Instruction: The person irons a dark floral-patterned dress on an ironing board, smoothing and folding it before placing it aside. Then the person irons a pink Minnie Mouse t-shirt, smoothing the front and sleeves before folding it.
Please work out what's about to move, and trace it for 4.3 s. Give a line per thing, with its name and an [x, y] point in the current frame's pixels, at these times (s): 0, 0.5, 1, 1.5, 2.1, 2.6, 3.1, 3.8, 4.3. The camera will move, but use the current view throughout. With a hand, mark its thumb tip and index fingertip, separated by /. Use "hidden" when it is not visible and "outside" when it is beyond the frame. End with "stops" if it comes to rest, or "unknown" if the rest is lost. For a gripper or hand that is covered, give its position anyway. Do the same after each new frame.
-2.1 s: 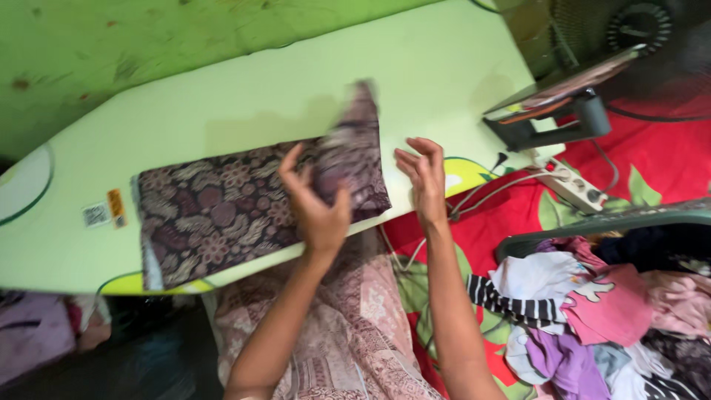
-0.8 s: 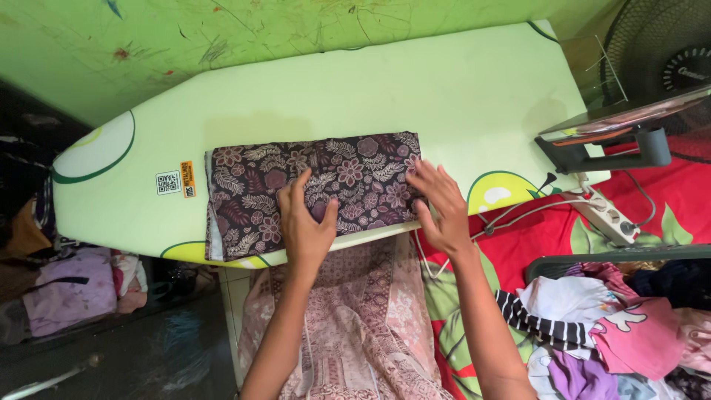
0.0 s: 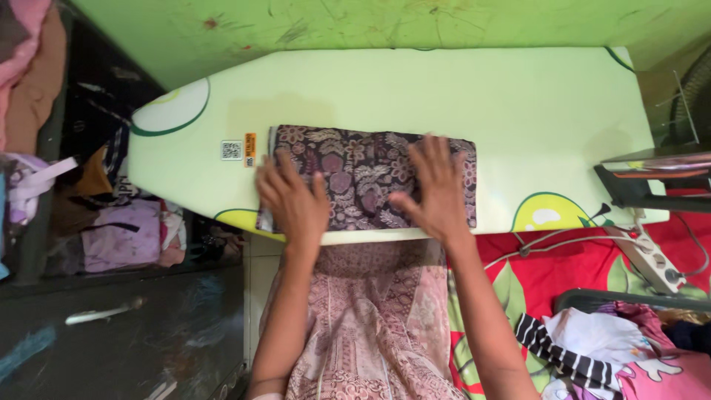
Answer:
dark floral dress: [367, 180] [371, 182] [467, 179] [489, 189] [489, 186] [484, 185] [492, 185] [483, 195] [481, 190]
clothes iron: [655, 180] [655, 180] [655, 180] [655, 180] [655, 180] [655, 180] [655, 180] [640, 194] [456, 194]
left hand: [320, 171]/[282, 150] [305, 180]/[276, 176] [415, 156]/[401, 129] [437, 172]/[424, 146] [379, 165]/[378, 137] [414, 187]/[402, 147] [414, 187]/[393, 145] [392, 144]/[387, 133] [402, 134]/[397, 134]
right hand: [389, 196]/[413, 142] [389, 191]/[386, 158] [590, 181]/[573, 159] [621, 201]/[586, 177] [424, 163]/[447, 158] [467, 162]/[487, 155] [496, 181]/[526, 159] [664, 175]/[692, 185] [453, 167]/[478, 156]

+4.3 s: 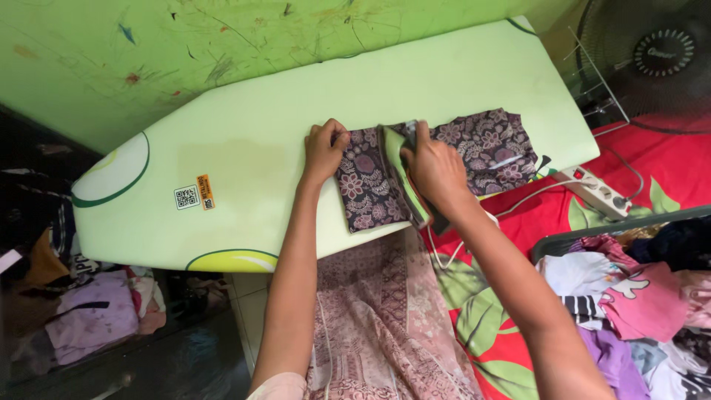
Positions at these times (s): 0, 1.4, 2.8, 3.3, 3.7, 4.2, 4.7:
clothes iron: [413, 176] [370, 184] [391, 200] [424, 179] [432, 169] [456, 180] [499, 159]
left hand: [349, 134]/[345, 135] [310, 134]/[304, 122] [335, 170]/[339, 154] [372, 175]/[351, 148] [362, 183]/[326, 158] [347, 190]/[323, 167] [342, 188]/[324, 163]
right hand: [402, 151]/[422, 135] [358, 158]/[373, 134] [381, 174]/[395, 162] [419, 153]/[439, 139] [430, 138]/[450, 119] [450, 152]/[468, 139] [495, 130]/[516, 113]

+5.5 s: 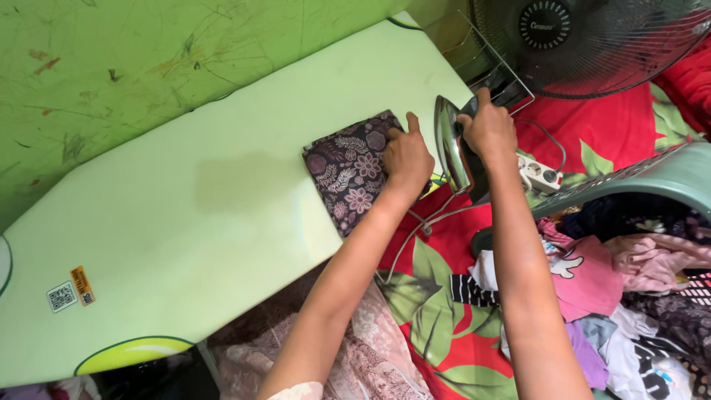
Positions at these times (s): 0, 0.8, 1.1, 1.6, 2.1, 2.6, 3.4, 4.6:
dark floral dress: [358, 172] [357, 185] [352, 179] [352, 179] [352, 179] [352, 179] [352, 179] [311, 110]
clothes iron: [461, 147] [380, 156] [422, 163] [375, 163] [320, 187] [351, 201] [402, 148] [453, 107]
left hand: [420, 145]/[407, 112] [330, 168]/[316, 146] [318, 154]/[313, 151] [315, 150]/[312, 148] [275, 162]/[275, 154] [307, 166]/[304, 156] [358, 175]/[337, 148] [348, 153]/[348, 118]
right hand: [459, 119]/[482, 95] [366, 128]/[385, 105] [413, 131]/[437, 111] [361, 138]/[381, 116] [302, 162]/[323, 145] [339, 183]/[358, 167] [395, 118]/[421, 99] [448, 150]/[458, 146]

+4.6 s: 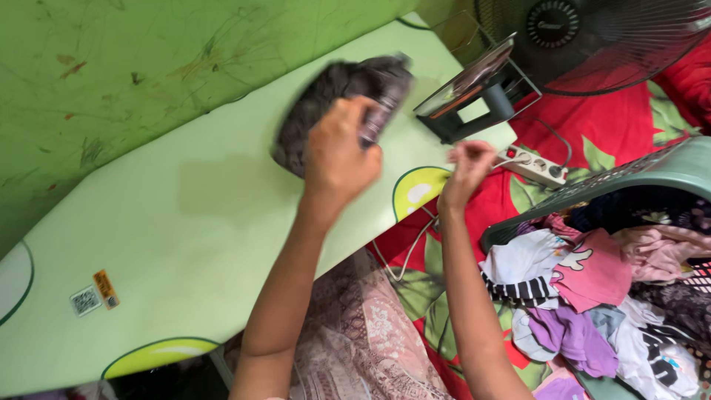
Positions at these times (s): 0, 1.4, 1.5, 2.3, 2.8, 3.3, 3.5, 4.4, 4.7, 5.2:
dark floral dress: [339, 106] [561, 336] [596, 366] outside outside outside outside outside outside hidden
pink Minnie Mouse t-shirt: [592, 269] [592, 269] [592, 269] [592, 269] [592, 269] [638, 265] [641, 263] [395, 260] [276, 190] [256, 171]
left hand: [368, 149]/[367, 115] [529, 323]/[526, 290] [562, 349]/[564, 316] outside/[581, 361] outside/[569, 395] [596, 287]/[603, 279] [580, 250]/[577, 238] [383, 279]/[385, 194] [126, 299]/[132, 246] [210, 229]/[167, 210]
right hand: [460, 147]/[468, 142] [560, 364]/[580, 333] [596, 395]/[620, 372] outside [551, 398]/[592, 395] [633, 277]/[645, 280] [599, 278]/[606, 273] [475, 197]/[474, 193] [358, 125]/[359, 83] [301, 213]/[323, 192]

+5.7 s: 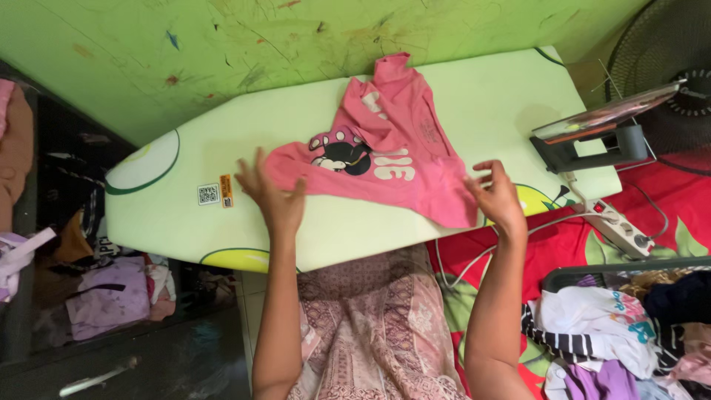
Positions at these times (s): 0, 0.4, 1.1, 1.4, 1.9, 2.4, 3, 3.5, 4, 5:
clothes iron: [598, 131] [598, 131] [598, 131] [598, 131] [598, 131] [598, 131] [598, 131] [598, 131] [571, 88] [488, 116]
pink Minnie Mouse t-shirt: [378, 150] [377, 150] [378, 75] [365, 154] [368, 171] [371, 189] [372, 196] [372, 192] [371, 194] [374, 185]
left hand: [304, 177]/[252, 153] [305, 176]/[289, 173] [237, 109]/[216, 86] [296, 221]/[266, 187] [278, 242]/[281, 228] [361, 163]/[344, 161] [427, 106]/[409, 104] [426, 98]/[411, 89] [421, 101]/[406, 102] [412, 102]/[404, 107]
right hand: [465, 180]/[478, 169] [461, 214]/[461, 185] [566, 102]/[568, 57] [475, 212]/[468, 195] [506, 225]/[497, 212] [481, 143]/[482, 144] [455, 88]/[466, 94] [539, 153]/[552, 151] [575, 104]/[592, 105] [461, 119]/[491, 101]

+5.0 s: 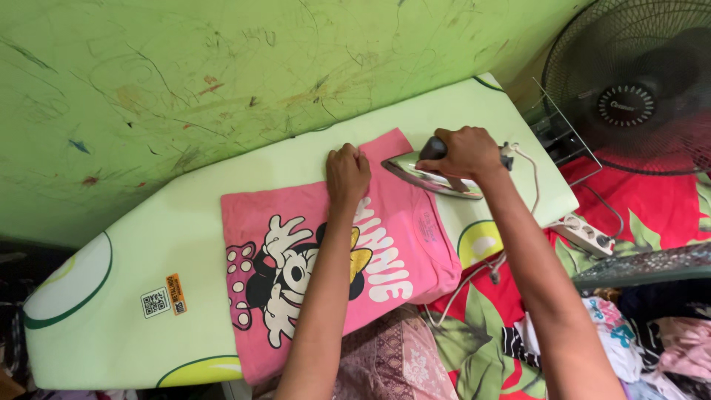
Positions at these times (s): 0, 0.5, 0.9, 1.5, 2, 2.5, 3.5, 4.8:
clothes iron: [442, 170] [429, 156] [410, 158] [398, 152] [402, 147] [404, 149] [439, 151] [424, 145]
left hand: [363, 154]/[356, 160] [338, 153]/[335, 162] [337, 148]/[332, 157] [332, 147]/[328, 152] stops
right hand: [415, 168]/[439, 145] [407, 159]/[429, 135] [392, 163]/[411, 137] [366, 146]/[386, 126] [374, 150]/[395, 132] [378, 154]/[400, 136] [407, 148]/[431, 132] [391, 133]/[414, 122]

